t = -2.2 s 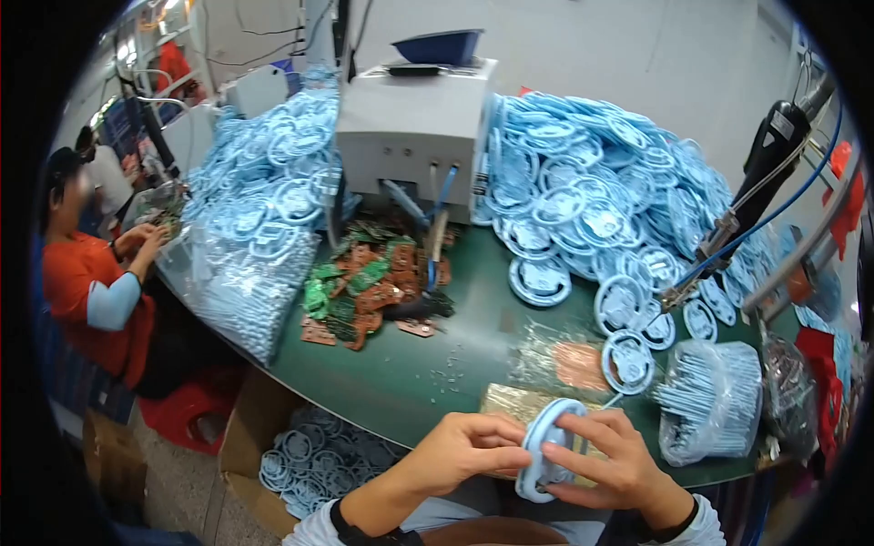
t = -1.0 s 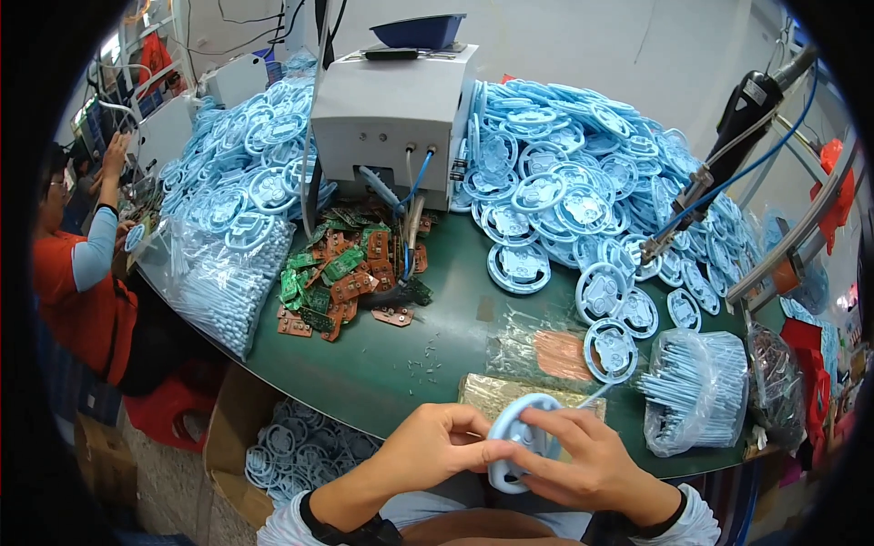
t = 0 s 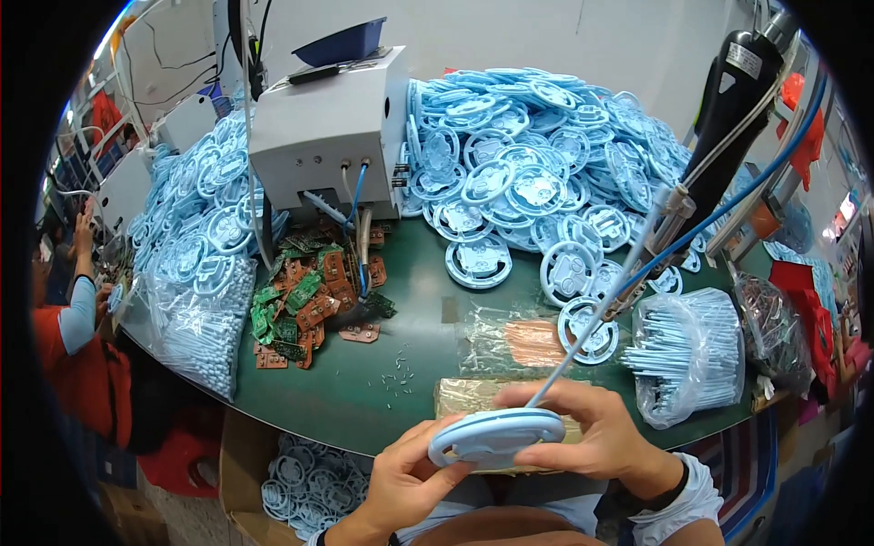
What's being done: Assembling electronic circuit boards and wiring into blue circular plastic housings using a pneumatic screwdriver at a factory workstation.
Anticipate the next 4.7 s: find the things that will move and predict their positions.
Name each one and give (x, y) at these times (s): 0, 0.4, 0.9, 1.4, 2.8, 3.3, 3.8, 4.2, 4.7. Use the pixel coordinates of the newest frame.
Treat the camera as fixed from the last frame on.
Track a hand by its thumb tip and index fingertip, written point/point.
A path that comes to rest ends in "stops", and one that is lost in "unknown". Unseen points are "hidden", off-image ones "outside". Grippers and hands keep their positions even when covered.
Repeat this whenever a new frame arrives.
assembled blue wheel housing with antenna: (496, 438) (515, 408) (517, 432) (527, 431) (523, 425) (519, 423) (515, 422) (515, 422) (487, 431)
black pneumatic screwdriver: (710, 157) (710, 157) (710, 157) (710, 157) (671, 462) (489, 465) (542, 471) (494, 442) (645, 393)
left hand: (473, 467)/(465, 415) (466, 431)/(477, 379) (507, 460)/(530, 376) (512, 474)/(541, 399) (504, 465)/(533, 395) unknown
right hand: (515, 459)/(504, 402) (526, 426)/(516, 404) (524, 459)/(523, 438) (592, 426)/(602, 387) (778, 497)/(833, 294) (552, 503)/(637, 341) outside/(771, 127) (570, 500)/(629, 337) (790, 357)/(764, 95)

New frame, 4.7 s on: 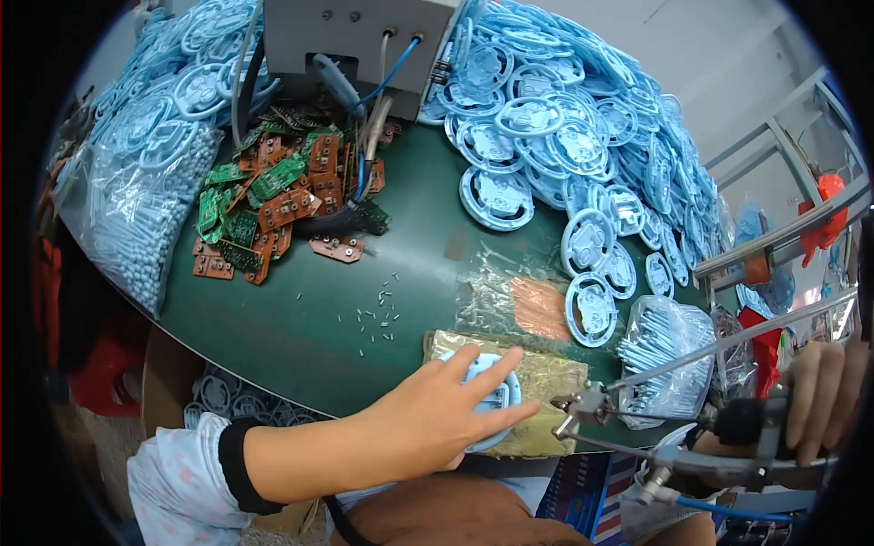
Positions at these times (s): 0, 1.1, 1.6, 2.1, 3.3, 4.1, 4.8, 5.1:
assembled blue wheel housing with antenna: (483, 401) (501, 417) (511, 415) (494, 415) (491, 429) hidden hidden hidden
black pneumatic screwdriver: (765, 423) (768, 386) (690, 349) hidden (759, 353) (827, 261) (817, 160) (817, 160)
brown circuit board: hidden hidden hidden hidden hidden (276, 259) (477, 410) (461, 403)
left hand: (460, 447)/(527, 396) (468, 464)/(535, 402) (483, 461)/(537, 397) (480, 441)/(512, 351) (425, 476)/(425, 462) (274, 270)/(276, 252) (462, 431)/(486, 416) (456, 416)/(466, 397)

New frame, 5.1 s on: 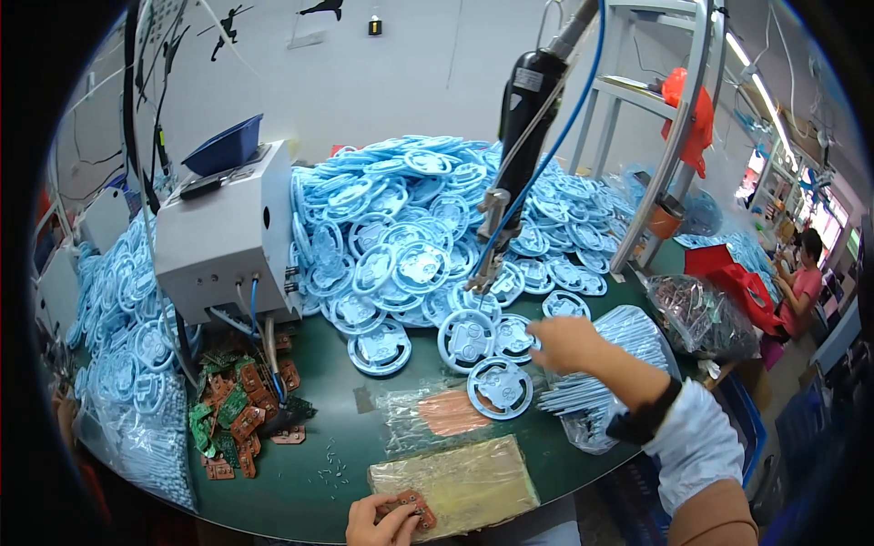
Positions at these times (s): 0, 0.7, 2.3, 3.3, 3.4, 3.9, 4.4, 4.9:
black pneumatic screwdriver: (519, 153) (519, 153) (519, 153) (519, 153) (519, 153) (519, 153) (576, 296) (518, 462)
brown circuit board: (411, 511) (411, 517) (456, 531) (461, 502) (462, 503) (463, 499) (466, 498) (472, 491)
thin blue antenna rod: hidden hidden (571, 459) (547, 476) (547, 475) (541, 475) (530, 475) hidden
left hand: (414, 520)/(410, 505) (413, 520)/(411, 510) (450, 535)/(458, 521) (458, 515)/(465, 500) (458, 516)/(465, 501) (476, 527)/(478, 501) (476, 525)/(488, 497) (481, 524)/(488, 499)
right hand: (529, 358)/(528, 338) (561, 286)/(562, 272) (550, 470)/(545, 463) (520, 494)/(514, 488) (520, 495)/(514, 489) (522, 489)/(515, 481) (580, 256)/(518, 216) (600, 450)/(584, 429)

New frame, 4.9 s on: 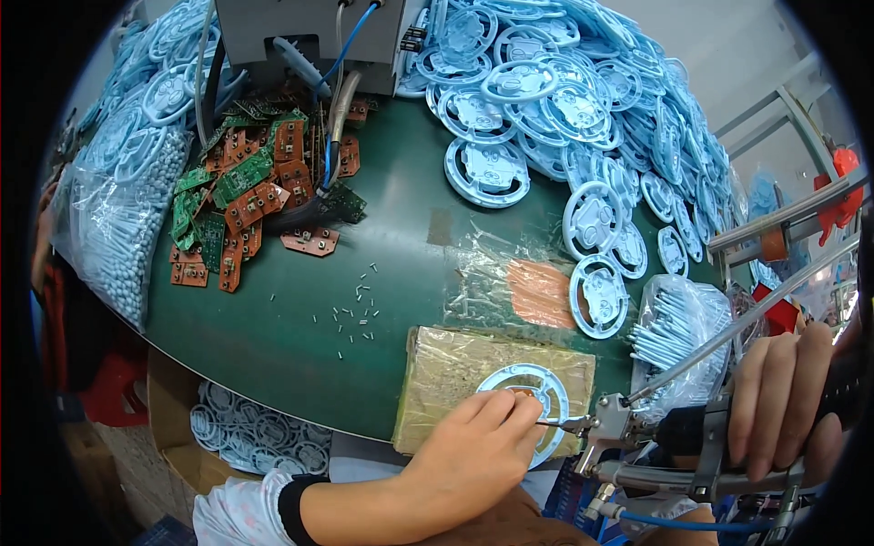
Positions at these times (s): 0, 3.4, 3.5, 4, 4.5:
black pneumatic screwdriver: (737, 426) outside (668, 535) (713, 533) (756, 525)
brown circuit board: (524, 405) (502, 398) stops
blue wheel housing base: (522, 415) (506, 396) stops
left hand: (517, 453)/(539, 425) (492, 457)/(497, 405) (492, 455)/(497, 402) (490, 456)/(496, 404) (493, 459)/(496, 421)

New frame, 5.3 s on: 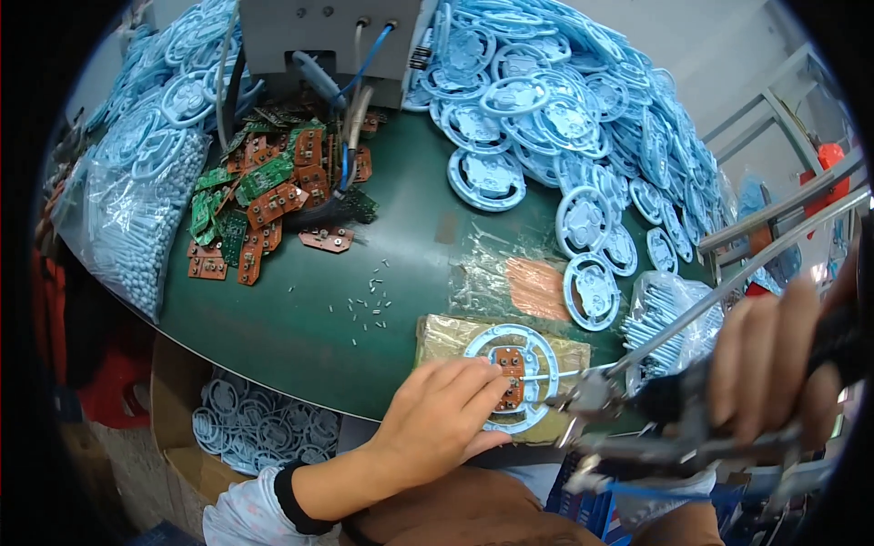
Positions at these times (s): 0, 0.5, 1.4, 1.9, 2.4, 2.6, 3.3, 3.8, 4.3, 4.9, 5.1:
black pneumatic screwdriver: (724, 389) hidden hidden (823, 126) stops
blue wheel housing base: (511, 378) (505, 376) (506, 378) (506, 378) (506, 378) (518, 380) (534, 404) (503, 370) (499, 395) (520, 371) (523, 383)
thin blue antenna rod: (571, 373) (594, 365) (579, 366) (579, 366) (598, 366) (606, 365) (597, 356) (577, 259) (636, 260) (464, 459) (459, 475)
blue wheel housing cover: (486, 177) (486, 177) (488, 184) (531, 202) (565, 367) (531, 381) (552, 408) (513, 370) (510, 393) (531, 380) (533, 391)
blue wheel housing half: hidden hidden hidden (514, 207) (493, 204) stops
left hand: (496, 438)/(504, 384) (552, 405)/(544, 391) (490, 228)/(478, 198) (486, 201)/(491, 203) (440, 348)/(428, 338) (488, 372)/(486, 350) (507, 417)/(518, 390) (481, 407)/(456, 337) (475, 425)/(465, 366) (475, 376)/(495, 306) (506, 434)/(522, 340)

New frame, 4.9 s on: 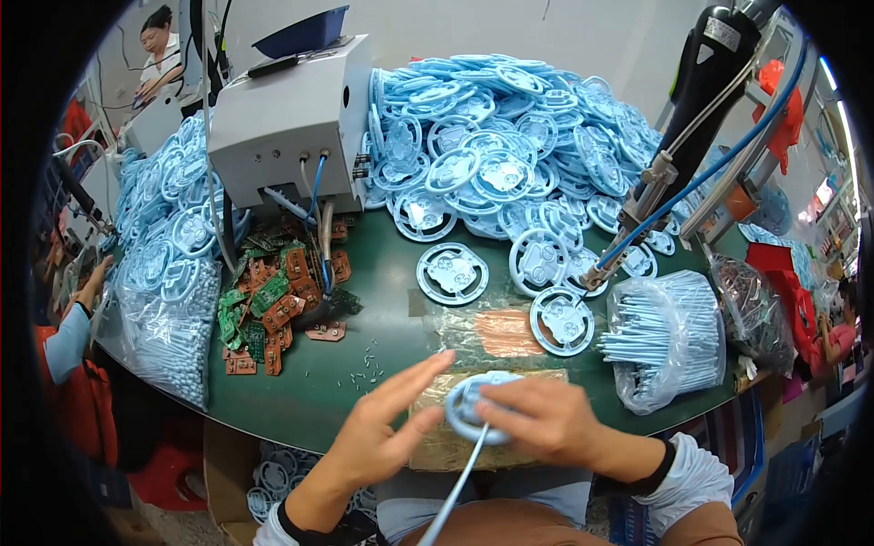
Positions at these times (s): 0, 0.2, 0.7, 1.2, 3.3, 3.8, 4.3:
black pneumatic screwdriver: (687, 123) (687, 123) (687, 123) (677, 181) hidden (527, 444) (659, 379)
blue wheel housing base: (486, 405) (493, 415) (503, 421) (483, 426) (488, 414) (474, 420) (460, 424)
thin blue antenna rod: (457, 485) (457, 499) (427, 494) (474, 467) hidden hidden hidden
blue wheel housing cover: (486, 411) (494, 419) (503, 424) (484, 429) (490, 416) (475, 422) (462, 427)
left hand: (446, 416)/(450, 359) (489, 459)/(488, 380) (491, 463)/(514, 383) (475, 471)/(477, 388) (480, 458)/(488, 379) unknown
right hand: (502, 430)/(483, 406) (495, 456)/(475, 431) (525, 454)/(516, 424) (699, 154)/(661, 79) unknown

